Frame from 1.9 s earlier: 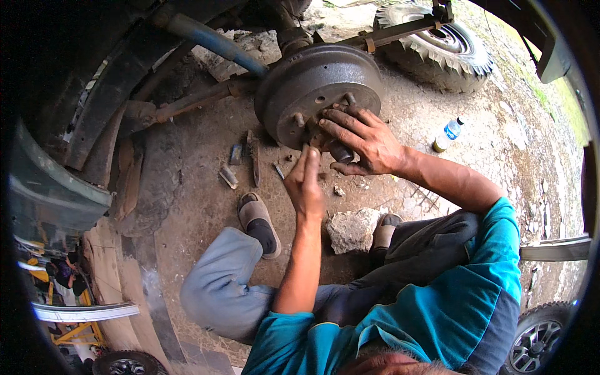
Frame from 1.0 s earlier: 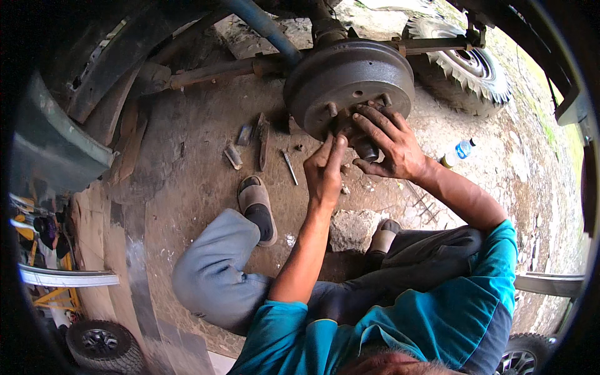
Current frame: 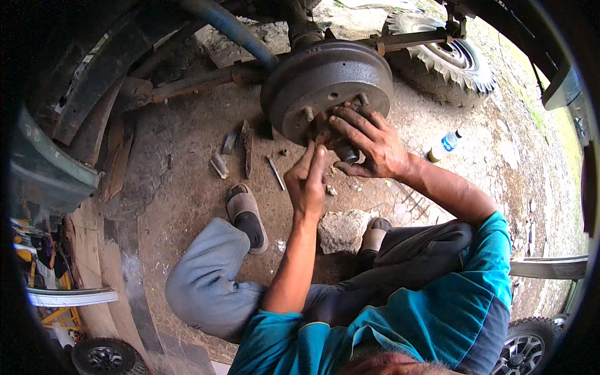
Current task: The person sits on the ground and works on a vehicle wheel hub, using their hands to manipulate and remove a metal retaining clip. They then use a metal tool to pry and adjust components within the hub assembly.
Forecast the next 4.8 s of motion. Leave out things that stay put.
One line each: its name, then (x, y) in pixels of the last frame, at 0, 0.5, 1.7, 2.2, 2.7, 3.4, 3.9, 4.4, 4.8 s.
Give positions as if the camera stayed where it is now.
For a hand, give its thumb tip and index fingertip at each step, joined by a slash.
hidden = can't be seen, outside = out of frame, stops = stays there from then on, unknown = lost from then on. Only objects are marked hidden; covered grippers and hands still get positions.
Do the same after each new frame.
folded brown sandpaper piece: (321, 141) (314, 145) (325, 155) (321, 142) (318, 155) (308, 148) (308, 151) (315, 148) (315, 154)
left hand: (314, 145)/(323, 139) (299, 145)/(319, 141) (326, 154)/(317, 139) (320, 146)/(316, 131) (307, 160)/(309, 142) (288, 143)/(294, 133) (288, 148)/(293, 133) (298, 146)/(303, 131) (296, 156)/(302, 139)

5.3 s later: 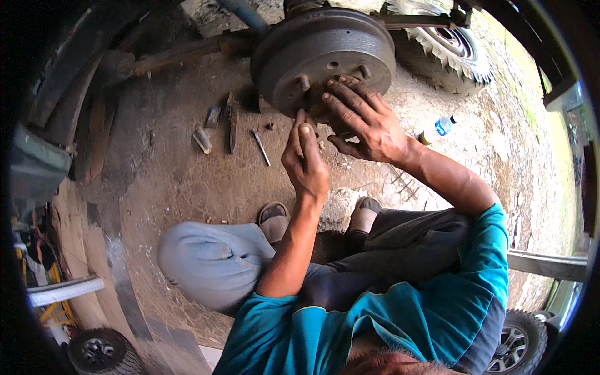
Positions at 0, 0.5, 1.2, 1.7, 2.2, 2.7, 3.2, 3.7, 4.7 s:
folded brown sandpaper piece: (310, 123) (313, 124) (313, 120) (316, 123) (314, 132) (323, 126) (321, 123) (315, 119) (316, 121)
left hand: (300, 129)/(301, 112) (322, 129)/(298, 111) (316, 126)/(302, 110) (319, 127)/(305, 109) (316, 136)/(305, 124) (323, 129)/(316, 116) (321, 127)/(314, 111) (319, 125)/(307, 106) (319, 128)/(307, 110)
right hand: (336, 139)/(326, 96) (343, 133)/(331, 93) (345, 131)/(333, 92) (346, 131)/(337, 92) (346, 131)/(338, 92) (347, 132)/(342, 91) (342, 136)/(345, 91) (345, 135)/(345, 91) (345, 132)/(337, 92)

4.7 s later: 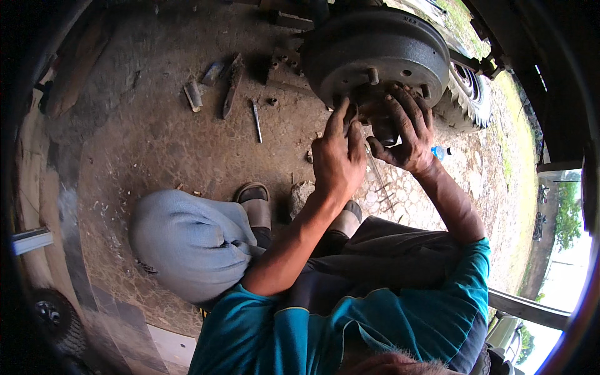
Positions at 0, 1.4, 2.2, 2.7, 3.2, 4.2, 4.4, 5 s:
folded brown sandpaper piece: (352, 113) (346, 112) (343, 109) (347, 124) (342, 115) (342, 127) (340, 113) (341, 116)
left hand: (354, 121)/(345, 98) (350, 114)/(345, 96) (349, 113)/(344, 97) (350, 133)/(340, 109) (337, 124)/(326, 102) (334, 123)/(331, 105) (337, 109)/(335, 92) (338, 112)/(332, 105)

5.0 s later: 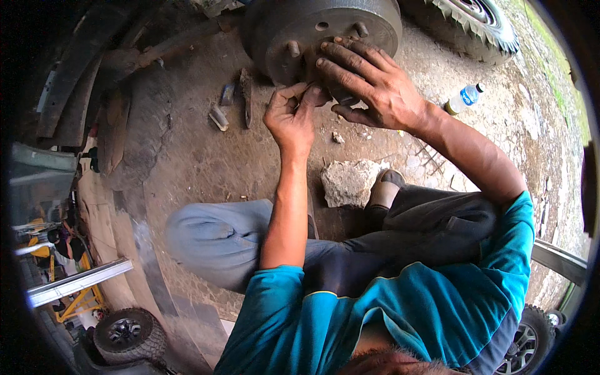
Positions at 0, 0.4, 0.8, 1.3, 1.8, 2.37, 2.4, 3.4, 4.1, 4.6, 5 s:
folded brown sandpaper piece: (319, 95) (319, 97) (318, 101) (319, 96) (316, 106) (319, 94) (318, 99) (249, 36) (275, 127) (407, 80) (385, 84)
left hand: (313, 92)/(306, 88) (313, 94)/(308, 92) (309, 97)/(304, 98) (314, 94)/(309, 96) (315, 99)/(311, 101) (312, 90)/(309, 92) (312, 92)/(310, 94) (239, 29)/(232, 31) (271, 108)/(271, 108) (281, 113)/(287, 116) (279, 116)/(281, 116)
right hand: (342, 106)/(320, 62) (342, 107)/(321, 64) (342, 106)/(320, 62) (343, 106)/(321, 64) (343, 104)/(321, 61) (342, 106)/(322, 60) (343, 106)/(322, 61) (359, 128)/(366, 112) (265, 141)/(280, 91) (392, 82)/(402, 66) (390, 83)/(394, 76)

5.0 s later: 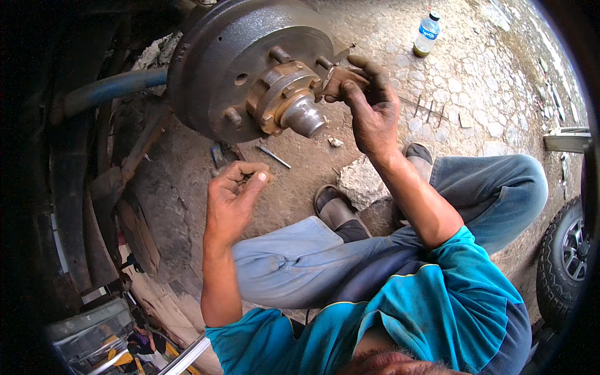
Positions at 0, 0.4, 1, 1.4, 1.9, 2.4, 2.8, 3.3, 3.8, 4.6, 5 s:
folded brown sandpaper piece: (341, 82) (326, 90) (323, 92) (325, 96) (326, 95) (323, 92) (325, 93) (328, 94) (330, 93) (335, 92) (326, 88)
left hand: (264, 173)/(266, 169) (262, 184)/(261, 179) (265, 142)/(248, 126) (264, 137)/(253, 126) (263, 134)/(252, 126) (260, 133)/(251, 127) stops
right hand: (345, 80)/(345, 68) (322, 87)/(321, 79) (320, 87)/(318, 81) (316, 88)/(317, 81) (315, 90)/(317, 85) (316, 88)/(317, 84) (315, 89)/(316, 84) (322, 89)/(322, 86) (319, 90)/(320, 84) (325, 86)/(328, 85) (322, 84)/(326, 84)

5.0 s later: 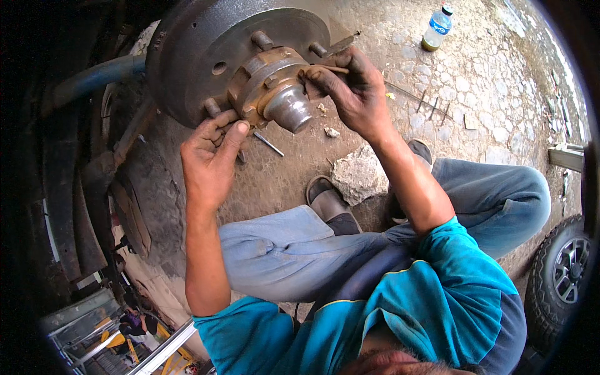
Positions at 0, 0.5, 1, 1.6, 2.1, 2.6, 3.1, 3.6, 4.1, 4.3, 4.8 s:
right hand: (316, 74)/(320, 74) (311, 79)/(314, 74) (311, 79)/(315, 75) (313, 77)/(316, 71) (313, 82)/(314, 75) (307, 78)/(310, 71) (305, 78)/(309, 71) (304, 78)/(308, 70) (306, 79)/(312, 74) (306, 78)/(311, 72) (306, 73)/(311, 66)

